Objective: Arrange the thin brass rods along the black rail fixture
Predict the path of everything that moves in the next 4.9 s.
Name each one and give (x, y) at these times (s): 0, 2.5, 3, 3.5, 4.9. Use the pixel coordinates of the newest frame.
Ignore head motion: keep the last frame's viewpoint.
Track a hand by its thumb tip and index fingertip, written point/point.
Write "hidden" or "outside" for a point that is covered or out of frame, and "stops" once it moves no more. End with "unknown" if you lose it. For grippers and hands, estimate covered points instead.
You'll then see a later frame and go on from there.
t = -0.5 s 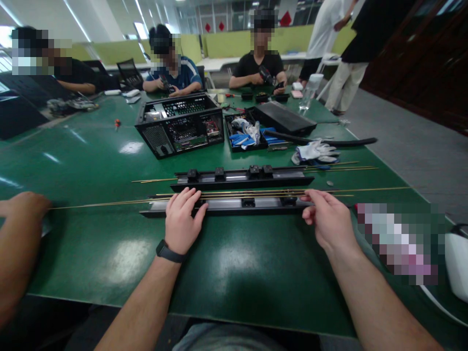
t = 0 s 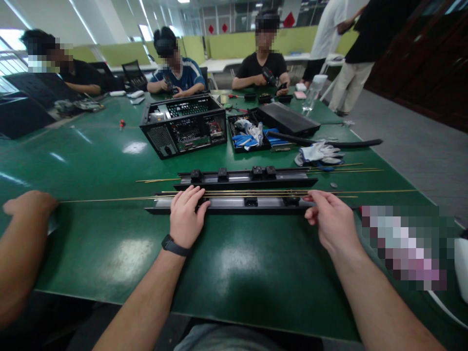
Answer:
thin brass rods: (249, 194) (246, 180) (252, 191) (256, 191) (263, 191)
left hand: (206, 200)/(205, 191) (208, 186)/(210, 180) (211, 195)/(213, 188) stops

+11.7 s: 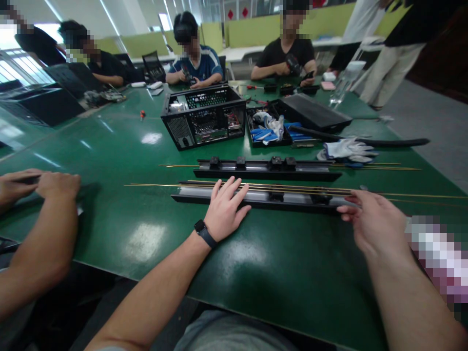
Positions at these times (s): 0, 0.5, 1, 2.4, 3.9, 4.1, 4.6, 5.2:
thin brass rods: (282, 188) (281, 188) (279, 189) (276, 188) (271, 188) (271, 188) (271, 188) (277, 187)
right hand: (346, 188)/(350, 192) (344, 188)/(350, 193) (343, 186)/(347, 192) (346, 186)/(347, 192) (341, 184)/(342, 192) (342, 184)/(342, 192) (342, 184)/(341, 192) (338, 188)/(337, 192)

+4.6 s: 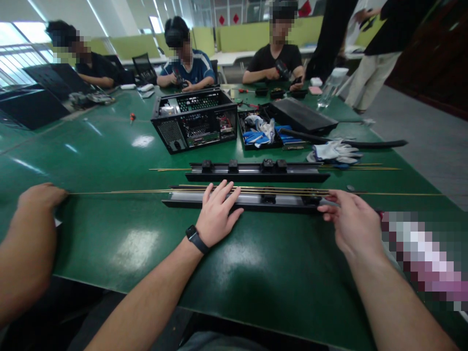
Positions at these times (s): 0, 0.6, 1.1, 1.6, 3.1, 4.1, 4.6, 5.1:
thin brass rods: (263, 190) (269, 189) (269, 189) (267, 191) (269, 191) (272, 190) stops
right hand: (329, 185)/(329, 193) (326, 189)/(326, 193) (327, 188)/(327, 193) (332, 190)/(331, 193) (351, 192)/(351, 192) (354, 193)/(356, 193) (350, 192)/(356, 193) (346, 188)/(351, 192)

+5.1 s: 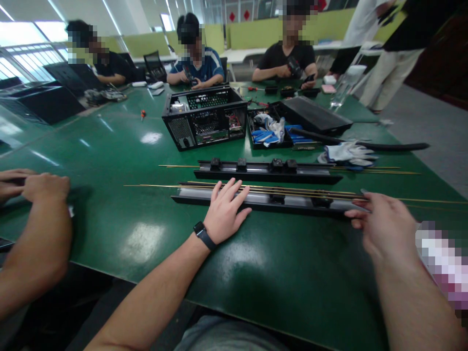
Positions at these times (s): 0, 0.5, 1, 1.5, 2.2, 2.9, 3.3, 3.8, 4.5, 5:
right hand: (361, 191)/(366, 195) (359, 191)/(361, 197) (363, 195)/(361, 197) (370, 200)/(369, 197) (374, 199)/(374, 197) (379, 200)/(383, 198) (373, 196)/(373, 198) (362, 190)/(363, 197) (343, 192)/(343, 196) (345, 192)/(350, 197)

